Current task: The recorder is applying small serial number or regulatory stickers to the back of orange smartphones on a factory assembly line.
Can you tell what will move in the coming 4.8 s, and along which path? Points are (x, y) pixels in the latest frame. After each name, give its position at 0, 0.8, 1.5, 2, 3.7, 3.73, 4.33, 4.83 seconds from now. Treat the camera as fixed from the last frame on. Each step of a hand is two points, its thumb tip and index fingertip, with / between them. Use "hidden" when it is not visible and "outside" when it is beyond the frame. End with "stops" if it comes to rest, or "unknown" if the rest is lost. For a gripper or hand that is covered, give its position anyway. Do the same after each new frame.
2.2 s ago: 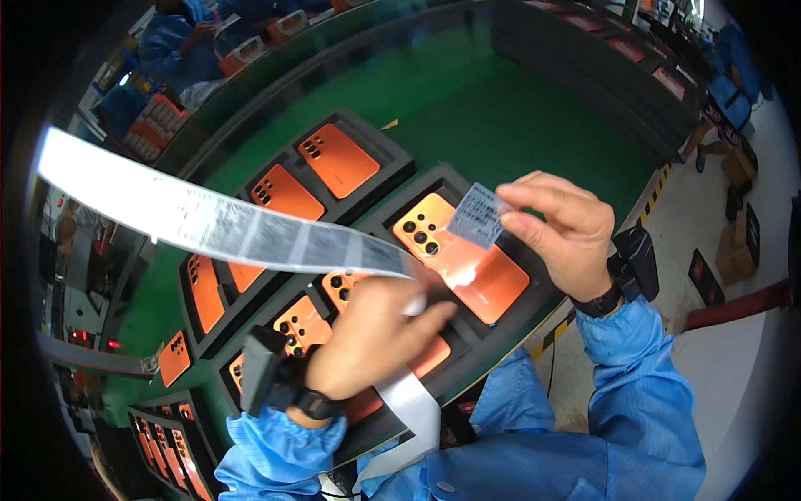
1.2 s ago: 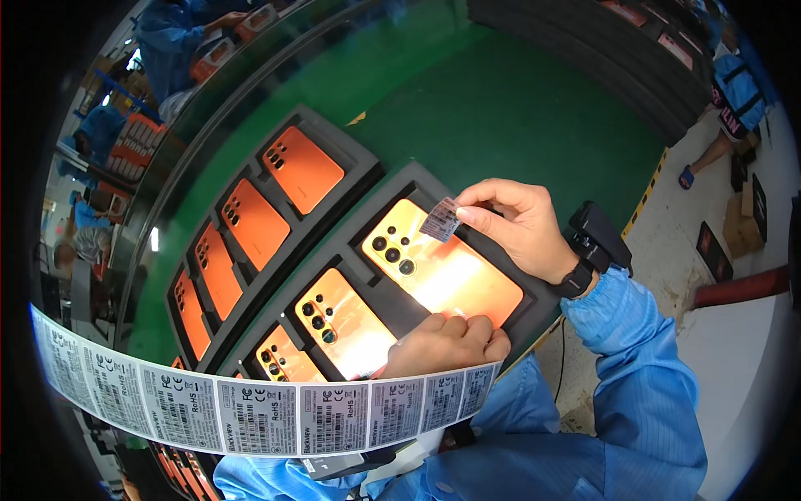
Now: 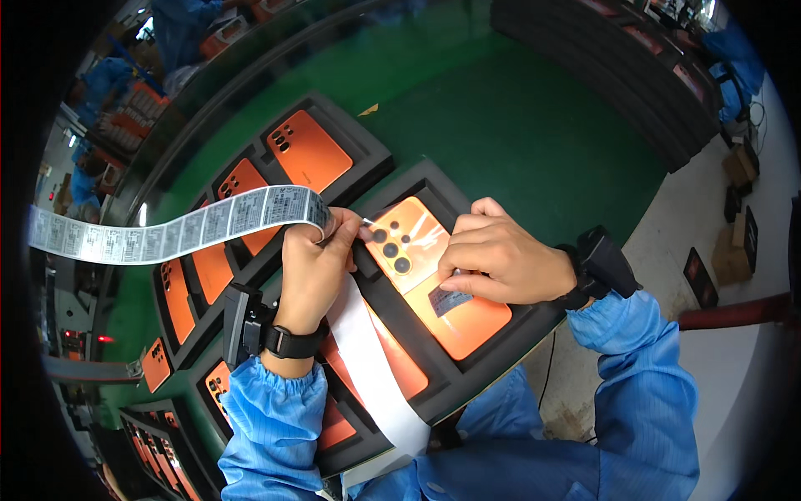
long strip of printed labels: (250, 210) (252, 208) (252, 210) (252, 209) (128, 374) (130, 372) (174, 385) (167, 390)
black foam tray of four orange phones: (240, 215) (240, 215) (240, 215) (240, 215) (215, 356) (225, 378) (299, 373) (315, 365)
left hand: (350, 220)/(359, 229) (349, 220)/(358, 224) (355, 217)/(360, 222) (353, 215)/(363, 224) (164, 452)/(183, 462) (166, 449)/(185, 459) (247, 451)/(227, 441) (243, 456)/(210, 422)
right hand: (451, 286)/(455, 279) (441, 283)/(447, 277) (441, 285)/(449, 279) (436, 281)/(410, 239) (299, 370)/(242, 343) (337, 403)/(273, 388) (435, 407)/(407, 407) (429, 412)/(407, 407)

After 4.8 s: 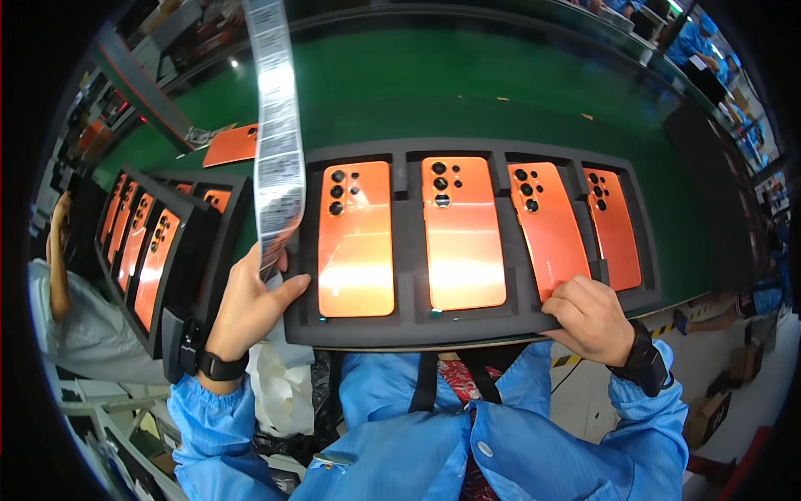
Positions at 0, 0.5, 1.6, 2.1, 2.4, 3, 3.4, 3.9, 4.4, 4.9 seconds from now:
long strip of printed labels: (279, 157) (248, 123) (244, 153) (184, 145) (391, 148) (296, 155) (364, 139) (315, 171) (388, 114) (338, 100)
black foam tray of four orange phones: (476, 240) (470, 240) (450, 238) stops
small gray regulatory sticker: hidden hidden (226, 243) (311, 123) (355, 147) (355, 137) (372, 248) (361, 239) (372, 315) (333, 233)
left hand: (303, 285)/(292, 225) (259, 297)/(271, 274) (258, 221)/(310, 212) (202, 271)/(225, 233) (314, 328)/(329, 303) (329, 307)/(350, 288) (333, 301)/(349, 276) (332, 334)/(357, 302) (354, 199)/(356, 188) (359, 141)/(355, 146)
right hand: (547, 330)/(551, 310) (519, 307)/(515, 269) (314, 277)/(284, 257) (407, 155)/(396, 114) (424, 167)/(422, 154) (433, 187)/(425, 169) (421, 284)/(410, 273) (417, 280)/(403, 271) (402, 329)/(401, 326) (370, 249)/(380, 245)

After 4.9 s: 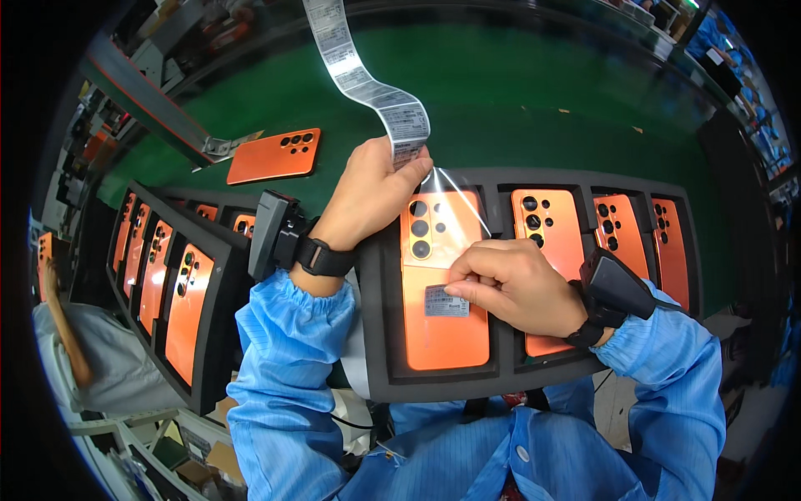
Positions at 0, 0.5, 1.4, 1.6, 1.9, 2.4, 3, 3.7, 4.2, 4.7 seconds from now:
long strip of printed labels: (398, 110) (401, 107) (398, 109) (395, 106) (382, 105) (394, 122) outside (316, 55) (499, 151) (440, 110)
small gray regulatory sticker: hidden hidden hidden hidden hidden (356, 297) (393, 323) (433, 366) (631, 234) (634, 206)
left hand: (426, 160)/(419, 164) (427, 163)/(422, 164) (425, 162)/(417, 165) (427, 161)/(420, 167) (418, 164)/(419, 168) (394, 339)/(399, 318) (379, 270)/(420, 252) (319, 176)/(400, 161) (493, 360)/(510, 342) (527, 353)/(525, 344)
right hand: (454, 290)/(463, 284) (452, 294)/(463, 289) (451, 295)/(462, 287) (450, 313)/(464, 291) (425, 278)/(414, 211) (456, 294)/(448, 258) (431, 306)/(403, 295) (476, 367)/(469, 366) (641, 230)/(656, 204) (642, 207)/(646, 197)

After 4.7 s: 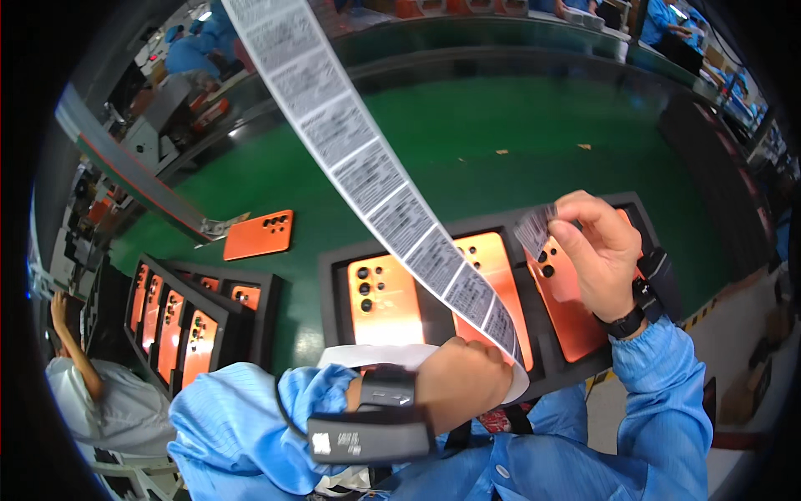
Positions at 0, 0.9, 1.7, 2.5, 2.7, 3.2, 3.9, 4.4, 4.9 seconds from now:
long strip of printed labels: (376, 182) (401, 152) (402, 155) (396, 151) (396, 148) (379, 129) (406, 99) (451, 51) (452, 63)
small gray regulatory sticker: (534, 230) (485, 321) (488, 323) (485, 327) (482, 326) (479, 317) stops
small gray regulatory sticker: hidden hidden hidden hidden hidden hidden (461, 336) (473, 324) (504, 308)
left hand: (485, 379)/(484, 372) (450, 199)/(445, 206) (454, 204)/(449, 209) (450, 202)/(447, 213) (451, 206)/(448, 213) (440, 199)/(440, 211) (468, 363)/(496, 317) (448, 230)/(506, 227) (487, 171)/(533, 173)
right hand: (552, 228)/(552, 217) (492, 314)/(500, 308) (490, 314)/(498, 309) (489, 320)/(497, 311) (490, 328)/(503, 311) (463, 294)/(455, 209) (478, 344)/(484, 281) (524, 338)/(524, 306) (546, 291)/(553, 259)

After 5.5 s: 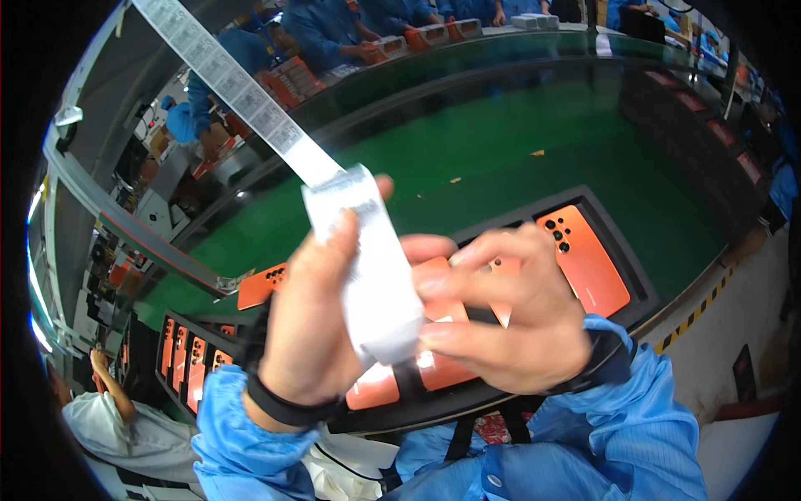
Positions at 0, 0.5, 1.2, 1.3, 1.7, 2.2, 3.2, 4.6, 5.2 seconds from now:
long strip of printed labels: (313, 169) (456, 161) (388, 276) (384, 283) (390, 267) (379, 267) (375, 186) (357, 187) (354, 140)
small gray regulatory sticker: (396, 338) (616, 203) (551, 227) (549, 225) (548, 227) (555, 225) (515, 310) stops
left hand: (341, 209)/(385, 182) (483, 340)/(492, 321) (539, 353)/(530, 352) (545, 348)/(532, 350) (554, 355)/(542, 352) (497, 339)/(501, 319) (455, 210)/(453, 222) (452, 208)/(452, 220) (403, 237)/(443, 192)
right hand: (450, 347)/(447, 326) (640, 224)/(640, 186) (568, 230)/(563, 222) (567, 228)/(561, 222) (566, 230)/(560, 223) (575, 225)/(566, 222) (517, 297)/(521, 295) (491, 289)/(470, 224) (501, 258)/(490, 217)

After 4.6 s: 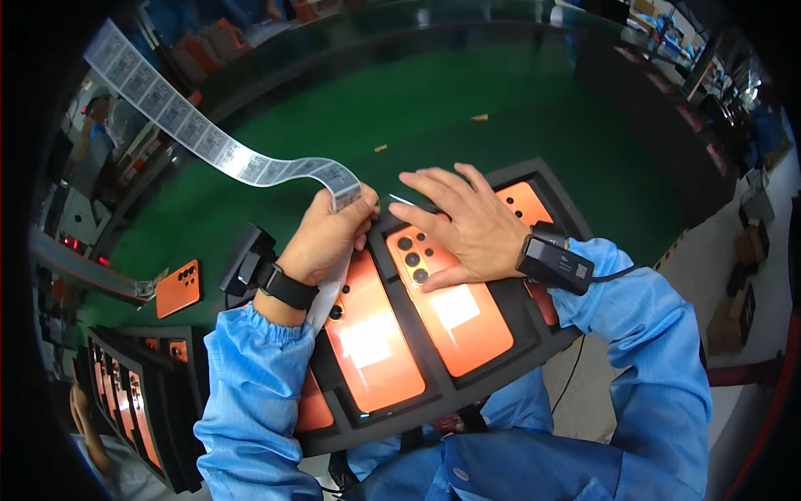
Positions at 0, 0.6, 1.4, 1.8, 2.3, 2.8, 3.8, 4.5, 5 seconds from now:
long strip of printed labels: (257, 170) (228, 115) (230, 108) (216, 99) (333, 67) (312, 156) (404, 105) (421, 89) (420, 87)
small gray regulatory sticker: hidden hidden (386, 279) (401, 299) (638, 245) (632, 228) (566, 272) (537, 273) (535, 274)
left hand: (375, 188)/(375, 203) (301, 254)/(356, 179) (420, 309)/(436, 250) (398, 222)/(448, 213) (453, 167)/(485, 156) (540, 323)/(540, 313) (489, 184)/(486, 186) (469, 153)/(465, 164) unknown
right hand: (427, 284)/(398, 209) (439, 255)/(424, 203) (409, 295)/(396, 238) (446, 297)/(428, 280) (633, 256)/(655, 230) (639, 223)/(648, 211) (571, 262)/(569, 253) (534, 263)/(538, 261) (532, 264)/(536, 261)

